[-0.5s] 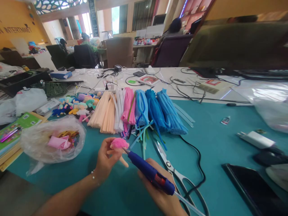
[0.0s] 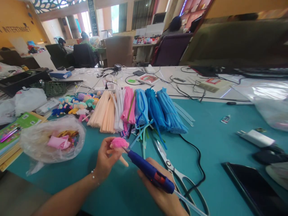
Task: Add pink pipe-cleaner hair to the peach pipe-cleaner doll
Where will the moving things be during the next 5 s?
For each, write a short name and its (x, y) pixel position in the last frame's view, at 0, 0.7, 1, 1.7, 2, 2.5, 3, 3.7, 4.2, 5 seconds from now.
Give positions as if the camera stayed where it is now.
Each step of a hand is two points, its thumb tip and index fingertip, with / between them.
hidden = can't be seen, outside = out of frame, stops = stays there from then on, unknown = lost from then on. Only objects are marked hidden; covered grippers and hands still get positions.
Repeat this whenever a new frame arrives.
peach pipe-cleaner doll with pink hair: (119, 149) (119, 149) (119, 149) (119, 149) (119, 149) (118, 149) (118, 149) (117, 150) (114, 149) (112, 149)
blue hot glue gun: (152, 173) (152, 173) (152, 173) (151, 173) (151, 173) (152, 172) (151, 172) (165, 166) (214, 165) (199, 163)
left hand: (121, 150)/(116, 140) (121, 150)/(116, 140) (121, 150)/(116, 140) (121, 150)/(115, 140) (121, 150)/(115, 140) (120, 149)/(115, 139) (120, 148)/(114, 139) (118, 143)/(114, 138) (115, 142)/(111, 137) (113, 142)/(109, 137)
right hand: (139, 167)/(144, 176) (138, 166)/(144, 176) (138, 166)/(144, 177) (139, 167)/(144, 177) (138, 167)/(144, 177) (139, 166)/(144, 176) (139, 166)/(144, 176) (154, 167)/(146, 162) (197, 162)/(194, 160) (205, 186)/(216, 185)

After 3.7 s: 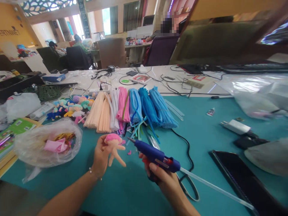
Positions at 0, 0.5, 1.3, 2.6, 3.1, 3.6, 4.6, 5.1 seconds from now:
peach pipe-cleaner doll with pink hair: (113, 148) (110, 147) (108, 147) (117, 152) (121, 155) (122, 157) stops
blue hot glue gun: (157, 158) (199, 153) (187, 153) stops
short pink pipe-cleaner piece: (130, 153) (130, 153) (130, 153) (132, 160) (129, 162) (128, 161) hidden hidden
left hand: (113, 141)/(110, 137) (111, 141)/(107, 136) (109, 140)/(105, 136) (118, 152)/(114, 141) (122, 158)/(118, 145) (124, 161)/(120, 148) (125, 163)/(121, 149) (125, 164)/(121, 150)
right hand: (147, 160)/(140, 157) (185, 152)/(183, 151) (194, 173)/(203, 171) (133, 157)/(131, 162) (130, 161)/(132, 166) (132, 159)/(129, 163) (132, 158)/(128, 162) (130, 157)/(131, 162)

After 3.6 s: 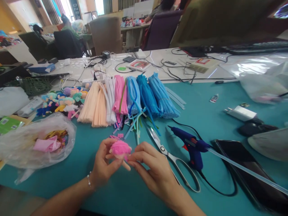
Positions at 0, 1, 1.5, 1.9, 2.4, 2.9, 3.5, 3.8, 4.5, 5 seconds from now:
right hand: (131, 156)/(128, 162) (131, 155)/(127, 160) (129, 154)/(130, 159) (129, 154)/(129, 159) (128, 155)/(126, 160) (129, 153)/(128, 161) (129, 154)/(128, 161) (129, 154)/(129, 162) (130, 149)/(131, 153) (131, 151)/(128, 156)

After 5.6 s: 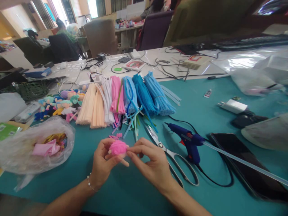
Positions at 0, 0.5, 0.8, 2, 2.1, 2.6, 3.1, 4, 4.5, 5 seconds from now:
peach pipe-cleaner doll with pink hair: (118, 152) (118, 153) (118, 153) (118, 152) (118, 152) (119, 154) (119, 154) (118, 151) (116, 150) (91, 134)
left hand: (121, 154)/(115, 144) (123, 158)/(113, 144) (122, 159)/(114, 145) (119, 154)/(115, 142) (120, 155)/(115, 143) (123, 160)/(116, 145) (123, 161)/(117, 146) (115, 148)/(116, 138) (114, 144)/(113, 136) (86, 129)/(90, 128)
right hand: (130, 148)/(126, 153) (130, 149)/(128, 155) (128, 150)/(126, 156) (122, 156)/(121, 147) (122, 156)/(120, 145) (121, 153)/(121, 147) (123, 149)/(121, 147) (121, 154)/(121, 142) (128, 145)/(126, 139) (127, 145)/(122, 145)

